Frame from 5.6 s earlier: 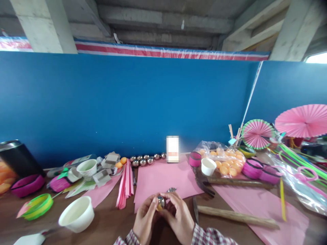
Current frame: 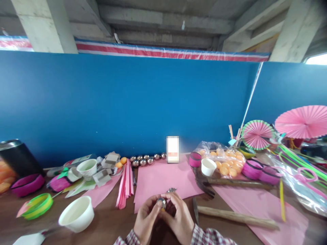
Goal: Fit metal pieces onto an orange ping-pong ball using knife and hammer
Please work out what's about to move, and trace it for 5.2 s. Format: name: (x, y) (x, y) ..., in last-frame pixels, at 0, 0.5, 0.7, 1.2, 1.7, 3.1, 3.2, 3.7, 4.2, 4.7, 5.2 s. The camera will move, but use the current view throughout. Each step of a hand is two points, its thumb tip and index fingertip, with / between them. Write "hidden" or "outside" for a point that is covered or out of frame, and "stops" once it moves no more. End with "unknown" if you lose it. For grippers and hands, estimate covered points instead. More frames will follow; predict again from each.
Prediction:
orange ping-pong ball studded with metal tacks: (162, 203) (162, 203) (162, 203) (162, 200) (164, 201) (159, 197) (159, 196) (159, 198) stops
small silver thumbtack: hidden hidden hidden hidden hidden hidden hidden hidden (175, 184) (168, 195) (167, 196)
left hand: (160, 201)/(163, 196) (160, 201)/(164, 196) (159, 201)/(163, 196) (157, 200)/(161, 195) (161, 202)/(164, 196) (156, 198)/(157, 195) (156, 198)/(156, 196) (155, 198)/(157, 197) (156, 199)/(157, 196) (156, 200)/(158, 194) (156, 199)/(158, 191)
right hand: (162, 210)/(162, 200) (162, 210)/(162, 199) (162, 210)/(163, 197) (168, 207)/(165, 192) (167, 212)/(165, 191) (172, 198)/(170, 183) (178, 189)/(174, 180) (178, 188)/(174, 188) (177, 185)/(176, 186) (170, 195)/(170, 195) (169, 199)/(168, 199)

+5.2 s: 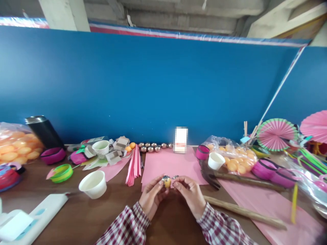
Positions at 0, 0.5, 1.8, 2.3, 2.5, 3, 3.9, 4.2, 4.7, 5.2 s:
orange ping-pong ball studded with metal tacks: (167, 182) (168, 183) (168, 183) (168, 183) (167, 183) (167, 183) (168, 185) (167, 183) (168, 188) (169, 186)
left hand: (163, 182)/(165, 176) (165, 184)/(166, 175) (167, 186)/(166, 175) (169, 189)/(167, 176) (168, 187)/(167, 176) (168, 188)/(167, 176) (169, 190)/(167, 177) (166, 185)/(167, 176) (168, 186)/(169, 180) (165, 184)/(168, 178)
right hand: (175, 183)/(174, 184) (175, 185)/(175, 187) (173, 187)/(172, 189) (172, 188)/(172, 191) (172, 189)/(172, 191) (173, 189)/(174, 189) (173, 188)/(174, 189) (174, 184)/(173, 184) (172, 185)/(172, 184) (172, 187)/(170, 181)

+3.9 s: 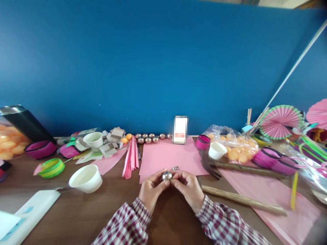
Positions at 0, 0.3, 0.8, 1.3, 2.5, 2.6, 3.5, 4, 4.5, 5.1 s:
left hand: (168, 182)/(166, 169) (165, 178)/(166, 168) stops
right hand: (172, 181)/(174, 181) (173, 177)/(173, 176) (172, 178)/(171, 176) (171, 180)/(169, 173) (170, 183)/(168, 175) (170, 183)/(168, 176) (167, 191)/(165, 177) (169, 187)/(167, 173) (167, 189)/(165, 175) (168, 186)/(166, 173)

